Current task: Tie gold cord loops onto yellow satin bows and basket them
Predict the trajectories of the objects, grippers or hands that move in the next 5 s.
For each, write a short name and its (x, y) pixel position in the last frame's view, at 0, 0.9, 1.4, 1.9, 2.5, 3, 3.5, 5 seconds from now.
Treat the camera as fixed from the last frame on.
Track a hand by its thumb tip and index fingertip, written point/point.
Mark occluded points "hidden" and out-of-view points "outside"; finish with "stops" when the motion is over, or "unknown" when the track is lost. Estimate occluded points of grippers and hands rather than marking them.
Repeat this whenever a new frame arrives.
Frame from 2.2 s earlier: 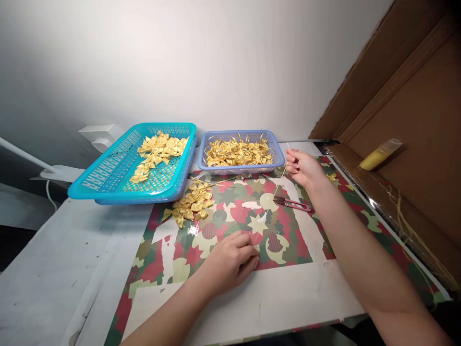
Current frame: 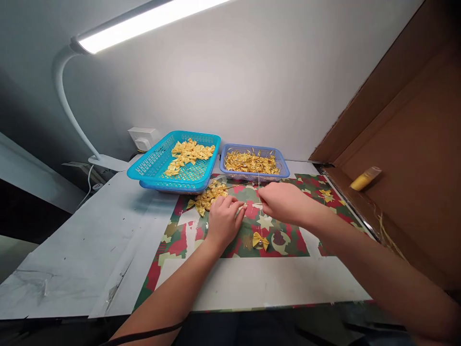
short gold cord loop: (245, 205) (257, 207) (257, 214) (256, 216) (256, 217) (257, 218) (259, 222) (261, 226)
left hand: (246, 208)/(245, 205) (254, 208)/(254, 213) (252, 209)/(247, 214) (250, 216)/(250, 214) (247, 218)/(250, 216) (246, 221)/(249, 217) (254, 223)/(257, 220) (259, 223)/(263, 223)
right hand: (266, 204)/(269, 210) (268, 208)/(263, 210) (261, 212)/(261, 213) (262, 212)/(265, 214) (263, 211)/(263, 214) (264, 210)/(261, 213) (264, 210)/(263, 212) (262, 217)/(262, 215)

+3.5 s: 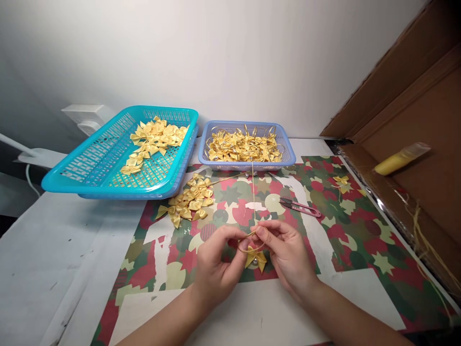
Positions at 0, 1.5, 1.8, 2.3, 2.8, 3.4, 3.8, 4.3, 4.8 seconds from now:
short gold cord loop: (251, 243) (253, 253) (254, 254) (258, 252) (253, 253) (251, 254) (254, 256) stops
left hand: (244, 242)/(247, 242) (250, 245)/(256, 246) (251, 245)/(252, 244) (251, 244)/(251, 244) (248, 243)/(253, 251) (247, 243)/(250, 250) (251, 245)/(251, 257) stops
right hand: (258, 226)/(258, 226) (254, 236)/(255, 236) (254, 236)/(255, 237) (255, 233)/(257, 235) (255, 238)/(256, 238) (258, 244)/(261, 260) (258, 246)/(261, 259) (259, 244)/(265, 261) (260, 243)/(269, 261)

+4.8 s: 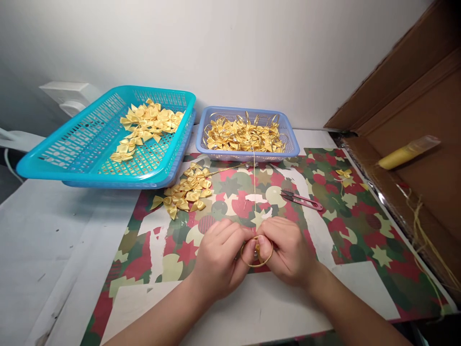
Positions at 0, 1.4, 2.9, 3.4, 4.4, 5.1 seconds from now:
yellow satin bow with bell: (257, 251) (257, 251) (259, 251) (254, 234) (250, 229) (250, 228)
short gold cord loop: (256, 251) (256, 244) (261, 234) (269, 219) (253, 241) (254, 243)
left hand: (250, 241)/(254, 250) (253, 236)/(254, 250) (257, 249)/(247, 253) (256, 234)/(248, 230) (256, 234)/(249, 232) (258, 236)/(253, 231)
right hand: (261, 236)/(270, 254) (259, 234)/(270, 250) (267, 221)/(278, 240) (269, 218)/(274, 236) (260, 231)/(258, 245) (259, 231)/(256, 245)

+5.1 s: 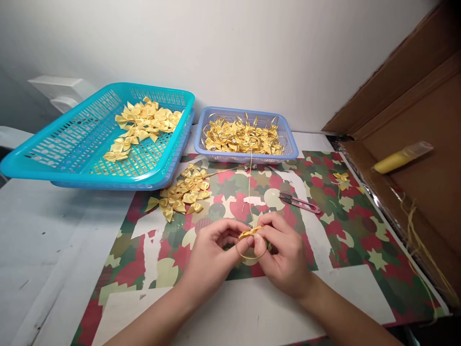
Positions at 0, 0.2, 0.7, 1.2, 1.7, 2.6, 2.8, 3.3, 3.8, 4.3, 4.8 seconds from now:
long thin gold thread: (249, 190) (250, 190) (249, 190) (250, 190) (250, 190) (250, 191) (247, 190) (247, 193) stops
short gold cord loop: (252, 247) (252, 247) (252, 249) (253, 248) (255, 244) (252, 247) (249, 243) (247, 243) (242, 238) (241, 237) (244, 243)
left hand: (257, 240)/(252, 234) (259, 245)/(250, 235) (253, 237)/(249, 236) (245, 237)/(251, 237) (252, 239)/(247, 231) (252, 241)/(251, 242) (246, 238)/(245, 240) (238, 246)/(248, 250) (244, 238)/(243, 242) (242, 239)/(244, 243) (238, 246)/(243, 252)
right hand: (258, 235)/(254, 249) (259, 235)/(255, 249) (259, 236)/(253, 250) (260, 235)/(255, 251) (261, 234)/(258, 251) (258, 235)/(258, 250) (251, 244)/(262, 263) (253, 229)/(250, 241) (257, 238)/(256, 253) (255, 239)/(249, 237) (254, 226)/(252, 242)

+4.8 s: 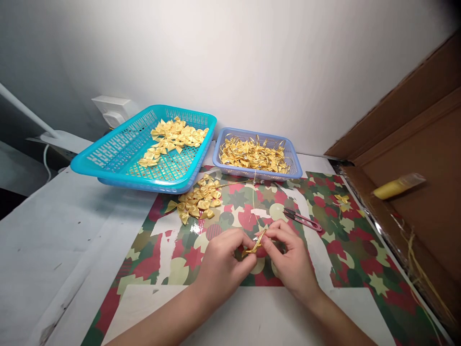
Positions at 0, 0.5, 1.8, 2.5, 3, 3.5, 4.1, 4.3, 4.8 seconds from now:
yellow satin bow with bell: (255, 244) (256, 240) (250, 240) (240, 220) (227, 208) (222, 220) (266, 313) outside (255, 242)
long thin gold thread: (254, 204) (259, 201) (311, 241) (296, 251) (244, 246) (272, 238) (274, 261) (280, 267) (273, 248)
short gold cord loop: (251, 249) (251, 245) (240, 239) (233, 217) (224, 215) (212, 212) (253, 283) (264, 330) (244, 233)
left hand: (245, 252)/(250, 258) (245, 247)/(250, 252) (240, 246)/(246, 248) (240, 222)/(233, 225) (227, 208)/(217, 207) (222, 223)/(210, 220) (267, 305)/(249, 286) outside/(263, 320) (252, 243)/(241, 247)
right hand: (261, 233)/(259, 248) (273, 245)/(266, 255) (408, 229)/(415, 240) (403, 268)/(378, 278) (272, 271)/(273, 277) (306, 214)/(304, 215) (266, 212)/(267, 217) (269, 208)/(269, 214) (283, 247)/(285, 259)

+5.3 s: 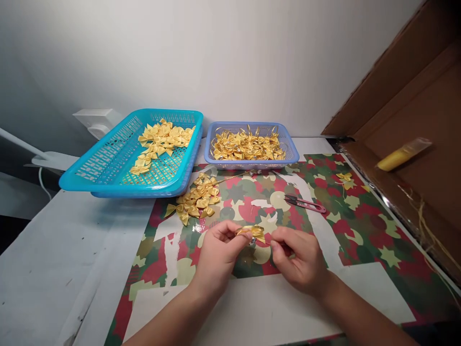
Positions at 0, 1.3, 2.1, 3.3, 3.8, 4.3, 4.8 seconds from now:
right hand: (277, 243)/(277, 256) (278, 241)/(278, 254) (278, 241)/(279, 254) (277, 241)/(277, 254) (274, 237)/(262, 241) (273, 237)/(261, 242) (272, 238)/(261, 245)

